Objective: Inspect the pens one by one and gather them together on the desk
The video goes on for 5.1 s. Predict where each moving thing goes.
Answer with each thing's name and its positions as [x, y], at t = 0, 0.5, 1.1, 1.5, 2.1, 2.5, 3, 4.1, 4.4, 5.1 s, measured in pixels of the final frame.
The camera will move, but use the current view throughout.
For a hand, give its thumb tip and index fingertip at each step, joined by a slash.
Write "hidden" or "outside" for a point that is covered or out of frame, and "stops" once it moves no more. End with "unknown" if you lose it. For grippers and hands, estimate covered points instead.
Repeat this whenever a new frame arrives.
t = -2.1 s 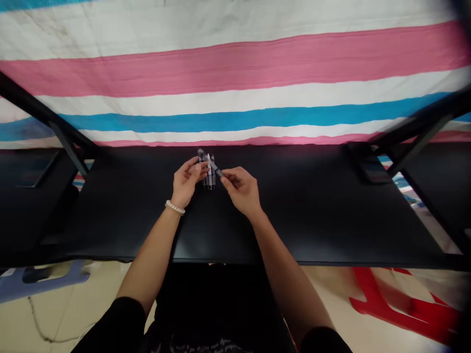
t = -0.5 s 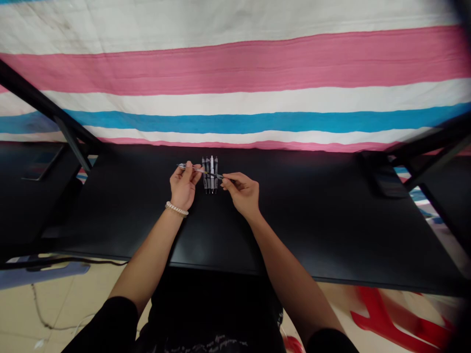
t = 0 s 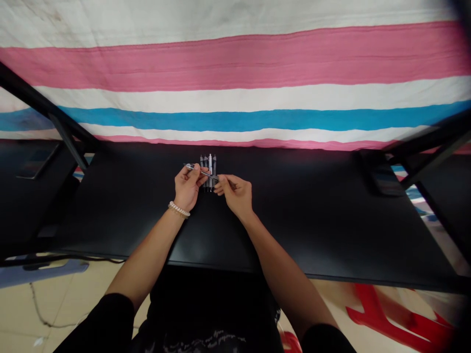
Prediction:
dark click pen: [202, 172] [200, 171] [164, 180] [153, 174] [165, 171] stops
dark click pen: [215, 170] [215, 170] [215, 170] [215, 170] [226, 173] [230, 171] [207, 176] [194, 173] [196, 176] [199, 176]
left hand: [200, 164]/[199, 167] [196, 162]/[194, 167] [137, 158]/[149, 177] [156, 159]/[148, 158] [171, 172]/[161, 161] [186, 165]/[178, 159] [195, 163]/[197, 166] [181, 157]/[183, 165] [189, 159]/[191, 166] [193, 160]/[194, 167]
right hand: [218, 178]/[215, 175] [215, 181]/[215, 178] [222, 178]/[220, 181] [213, 186]/[212, 181] [225, 185]/[219, 182] [227, 181]/[225, 180] [217, 180]/[213, 191] [218, 181]/[218, 177] stops

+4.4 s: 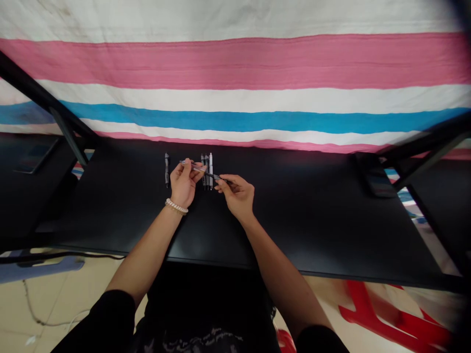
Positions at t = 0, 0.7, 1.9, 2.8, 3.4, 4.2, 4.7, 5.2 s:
dark click pen: [202, 171] [204, 171] [207, 176] [202, 171] [201, 172] [146, 174] [164, 171] [164, 171]
white click pen: [211, 171] [211, 171] [211, 171] [211, 171] [211, 171] [211, 171] [211, 171] [224, 170]
left hand: [191, 156]/[193, 164] [195, 158]/[195, 164] [199, 161]/[196, 157] [194, 158]/[192, 165] [196, 159]/[194, 165] [119, 156]/[130, 163] [149, 153]/[150, 158] unknown
right hand: [217, 179]/[218, 176] [218, 181]/[217, 177] [212, 184]/[214, 182] [215, 182]/[214, 175] [216, 180]/[212, 188] [217, 181]/[216, 189] [211, 184]/[208, 182] [219, 183]/[217, 183]

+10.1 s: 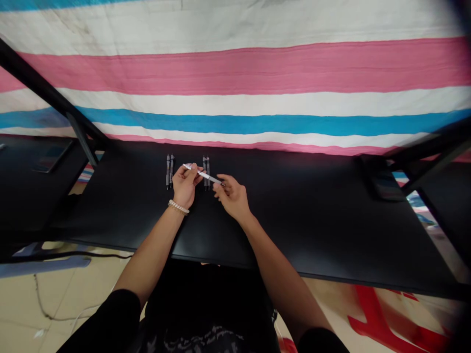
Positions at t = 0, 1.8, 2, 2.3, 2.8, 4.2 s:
white click pen: [203, 175] [166, 172] stops
dark click pen: [208, 173] [212, 171] [213, 172] [218, 170] [201, 174] [204, 173]
right hand: [215, 183]/[213, 187] [216, 185]/[213, 177] [216, 184]/[213, 179] [220, 180]/[218, 174] [218, 178]/[212, 180] [215, 180]/[216, 175]

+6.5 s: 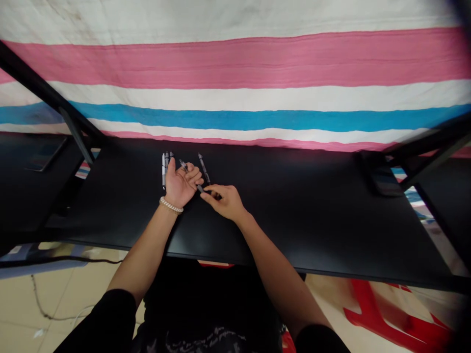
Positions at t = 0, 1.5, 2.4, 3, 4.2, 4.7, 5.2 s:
dark click pen: [194, 178] [160, 169] stops
left hand: [175, 154]/[187, 169] [155, 156]/[152, 157] [199, 161]/[198, 165] [197, 160]/[197, 163] stops
right hand: [203, 192]/[203, 190] [217, 177]/[216, 177] [215, 179]/[216, 172] [216, 176]/[216, 170] [214, 181]/[213, 183] [218, 175]/[214, 178] [214, 178]/[212, 179]

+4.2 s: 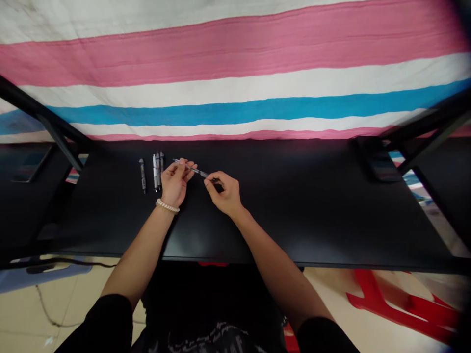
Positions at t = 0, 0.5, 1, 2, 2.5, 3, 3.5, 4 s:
dark click pen: [162, 167] [162, 167] [162, 167] [162, 167] [162, 167] [162, 167] [180, 166] [223, 178]
dark click pen: [158, 170] [158, 170] [158, 170] [158, 170] [158, 170] [158, 170] [177, 168] [220, 179]
white click pen: [155, 172] [155, 172] [155, 172] [155, 172] [155, 172] [155, 172] [173, 169] [214, 180]
dark click pen: [143, 175] [143, 175] [143, 175] [143, 175] [143, 175] [143, 175] [169, 170] [206, 179]
dark click pen: [194, 170] [193, 169] [193, 168] [175, 184] [133, 178] [142, 175] [166, 170] [199, 178]
left hand: [184, 157]/[186, 161] [184, 157]/[186, 161] [185, 157]/[186, 161] [153, 158]/[160, 175] [119, 157]/[119, 161] [139, 160]/[134, 160] [185, 174]/[169, 164] [214, 188]/[206, 175]
right hand: [206, 180]/[206, 182] [210, 173]/[207, 177] [206, 176]/[205, 178] [213, 172]/[207, 182] [210, 172]/[208, 182] [207, 175]/[209, 185] [206, 177]/[207, 185] [218, 177]/[215, 177]

